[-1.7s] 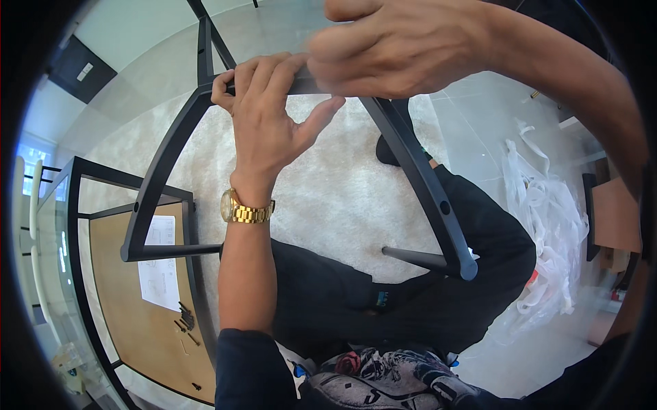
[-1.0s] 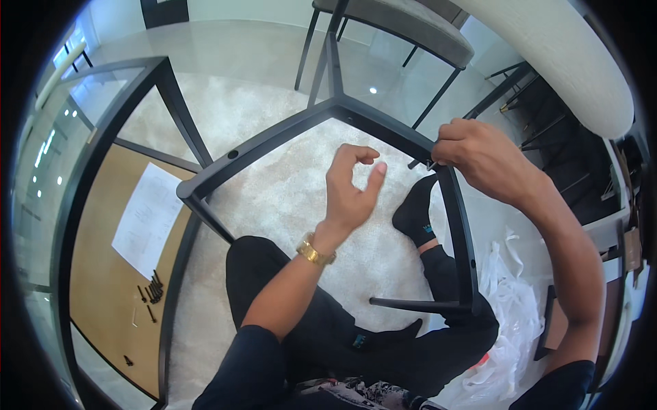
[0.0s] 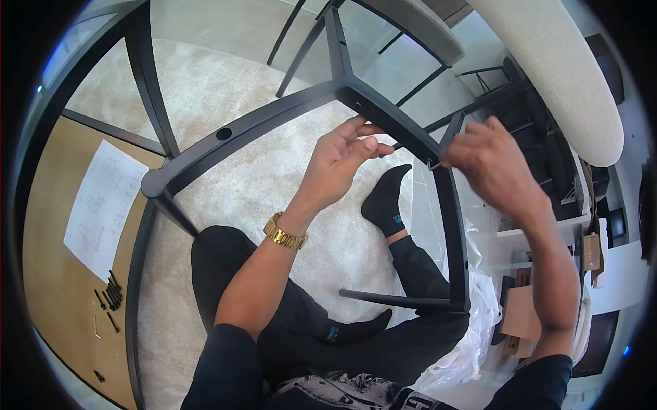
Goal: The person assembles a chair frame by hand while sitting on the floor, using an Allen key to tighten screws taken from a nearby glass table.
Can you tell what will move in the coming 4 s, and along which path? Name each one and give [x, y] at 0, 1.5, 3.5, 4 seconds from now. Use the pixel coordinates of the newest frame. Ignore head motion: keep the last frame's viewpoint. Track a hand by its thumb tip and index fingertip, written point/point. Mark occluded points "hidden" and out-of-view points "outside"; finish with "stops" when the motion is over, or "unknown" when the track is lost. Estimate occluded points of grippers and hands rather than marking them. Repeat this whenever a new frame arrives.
silver Allen key: [435, 166] [373, 120] [367, 115] [371, 122]
left hand: [376, 137]/[383, 121] [346, 118]/[355, 115] [357, 115]/[366, 125] [355, 115]/[358, 128]
right hand: [456, 164]/[451, 164] [396, 125]/[394, 120] [394, 124]/[394, 125] [397, 148]/[397, 142]

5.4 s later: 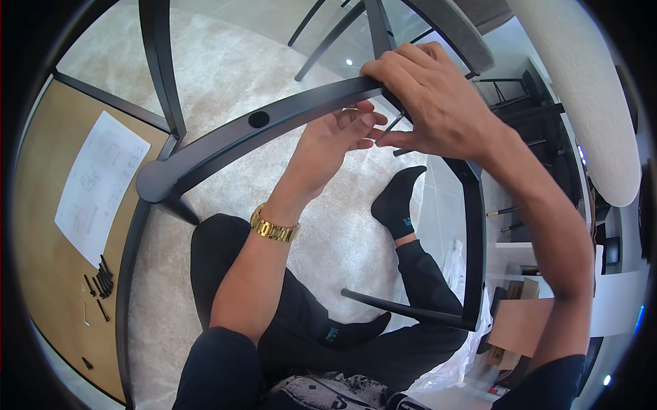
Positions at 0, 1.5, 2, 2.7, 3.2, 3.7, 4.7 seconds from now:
black metal chair frame with cream backrest: [423, 123] [431, 120] [441, 133] stops
silver Allen key: [390, 127] [370, 110] [397, 151] [420, 130] [401, 98] [400, 96] [397, 101]
left hand: [368, 115]/[375, 111] [347, 103]/[361, 102] [380, 140]/[399, 138] [396, 125]/[412, 137] [390, 112]/[402, 121] [391, 109]/[408, 116] [405, 118]/[398, 121]
right hand: [388, 130]/[368, 77] [393, 118]/[401, 114] [403, 171]/[405, 149] [442, 131]/[433, 119] [405, 75]/[406, 72] [394, 68]/[394, 70] [391, 80]/[407, 76]

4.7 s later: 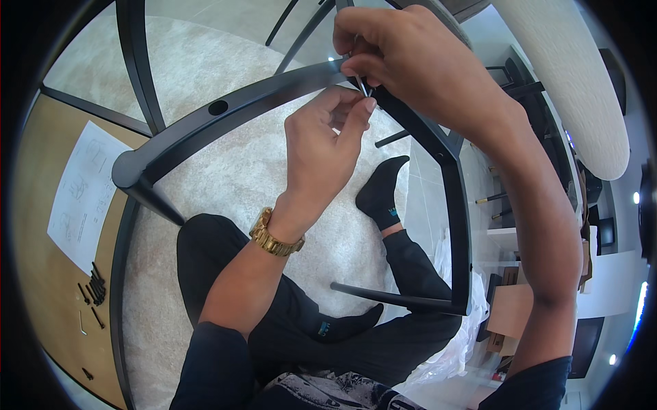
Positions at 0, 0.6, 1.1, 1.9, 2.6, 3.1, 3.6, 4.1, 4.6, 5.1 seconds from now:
black metal chair frame with cream backrest: [409, 117] [409, 117] [409, 117] [418, 118] [419, 114] [412, 115] [422, 120] [410, 113] [409, 125] [410, 113]
silver Allen key: [361, 85] [362, 82] [359, 78] [361, 79] [366, 83] [378, 88] [370, 92] [376, 97] [385, 98] [382, 86]
left hand: [373, 102]/[367, 107] [373, 102]/[363, 103] [371, 97]/[360, 105] [328, 77]/[324, 51] [327, 81]/[321, 57] [331, 83]/[328, 60] [325, 80]/[326, 60] [329, 82]/[327, 61] [350, 79]/[345, 66] [341, 72]/[335, 62]
right hand: [349, 63]/[367, 59] [356, 60]/[366, 54] [352, 56]/[354, 51] [382, 101]/[347, 57] [354, 67]/[372, 60] [386, 83]/[385, 63] [384, 87]/[379, 70] [393, 105]/[400, 100] [401, 99]/[408, 99] [400, 86]/[402, 88]

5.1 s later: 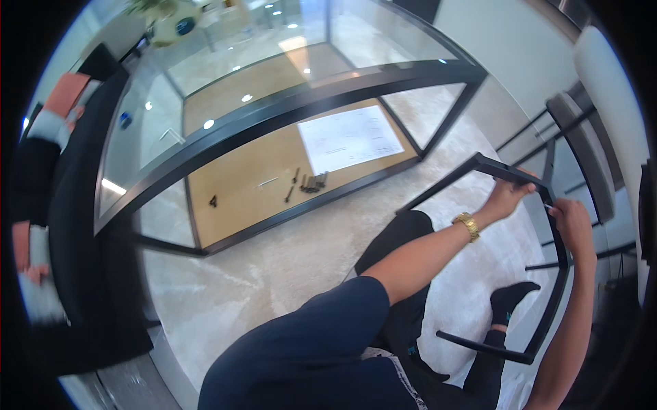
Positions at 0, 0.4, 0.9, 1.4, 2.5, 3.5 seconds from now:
black metal chair frame with cream backrest: [554, 223] [555, 221] [557, 229] [534, 211] [552, 230] [546, 235]
silver Allen key: [548, 206] [545, 179] [505, 387] [453, 323] hidden hidden
left hand: [534, 186]/[534, 180] [524, 183]/[527, 178] [474, 211]/[475, 207] [436, 153]/[439, 175] [385, 226]/[382, 211] [302, 301]/[308, 273]
right hand: [556, 209]/[557, 212] [561, 184]/[557, 183] [505, 388]/[497, 383] [455, 324]/[458, 325] [534, 348]/[511, 330] [543, 311]/[542, 315]

